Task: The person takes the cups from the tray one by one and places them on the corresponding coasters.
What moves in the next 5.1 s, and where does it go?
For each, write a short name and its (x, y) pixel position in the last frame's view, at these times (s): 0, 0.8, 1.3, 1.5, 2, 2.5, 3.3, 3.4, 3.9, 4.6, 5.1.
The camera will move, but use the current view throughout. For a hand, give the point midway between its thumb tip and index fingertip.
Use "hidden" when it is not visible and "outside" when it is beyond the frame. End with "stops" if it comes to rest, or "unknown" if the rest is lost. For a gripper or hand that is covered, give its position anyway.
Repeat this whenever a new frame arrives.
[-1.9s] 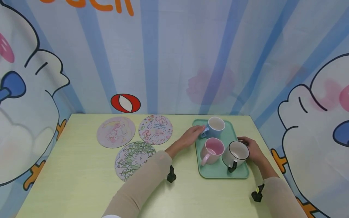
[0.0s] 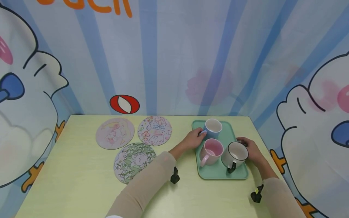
light blue mug: (213, 129) (213, 129) (212, 129) (212, 129) (211, 127) (210, 125) (206, 124) (205, 124) (201, 124) (197, 124) (191, 121)
left hand: (202, 132) (202, 133) (202, 133) (202, 133) (201, 132) (201, 129) (196, 130) (196, 129) (192, 129) (188, 129) (183, 127)

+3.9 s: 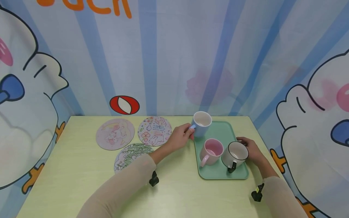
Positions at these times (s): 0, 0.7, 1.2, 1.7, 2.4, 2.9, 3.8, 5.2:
light blue mug: (201, 124) (197, 124) (191, 121) (187, 119) (180, 118) (173, 117) (163, 114) (143, 110)
left hand: (192, 130) (188, 129) (183, 127) (179, 126) (173, 126) (167, 125) (157, 122) (141, 118)

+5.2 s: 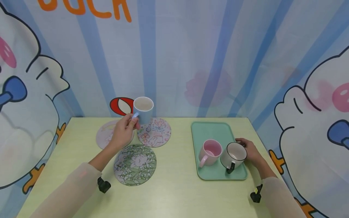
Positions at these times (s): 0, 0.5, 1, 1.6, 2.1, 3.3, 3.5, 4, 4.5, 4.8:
light blue mug: (143, 111) (135, 111) (128, 112) (120, 115) (114, 118) (112, 125) stops
left hand: (140, 119) (134, 119) (127, 120) (119, 122) (113, 124) (112, 130) stops

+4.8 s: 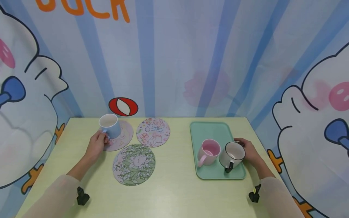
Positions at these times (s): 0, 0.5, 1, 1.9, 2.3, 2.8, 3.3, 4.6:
left hand: (111, 132) (110, 131) (104, 124) (123, 120) (130, 120) (139, 119) (151, 121) (179, 136)

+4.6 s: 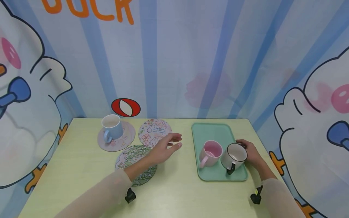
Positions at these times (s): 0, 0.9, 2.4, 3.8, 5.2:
pink mug: (211, 153) (211, 153) (211, 154) (211, 151) (182, 132)
left hand: (181, 137) (194, 150) (206, 158) (203, 154) (178, 136)

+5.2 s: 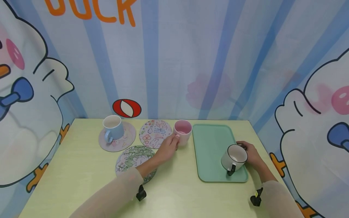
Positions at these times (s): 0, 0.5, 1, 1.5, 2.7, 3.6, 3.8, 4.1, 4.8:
pink mug: (182, 133) (169, 128) (160, 124) (155, 124) stops
left hand: (178, 137) (167, 132) (160, 128) (157, 128) (156, 131) (150, 127) (149, 127) (150, 125) (164, 127)

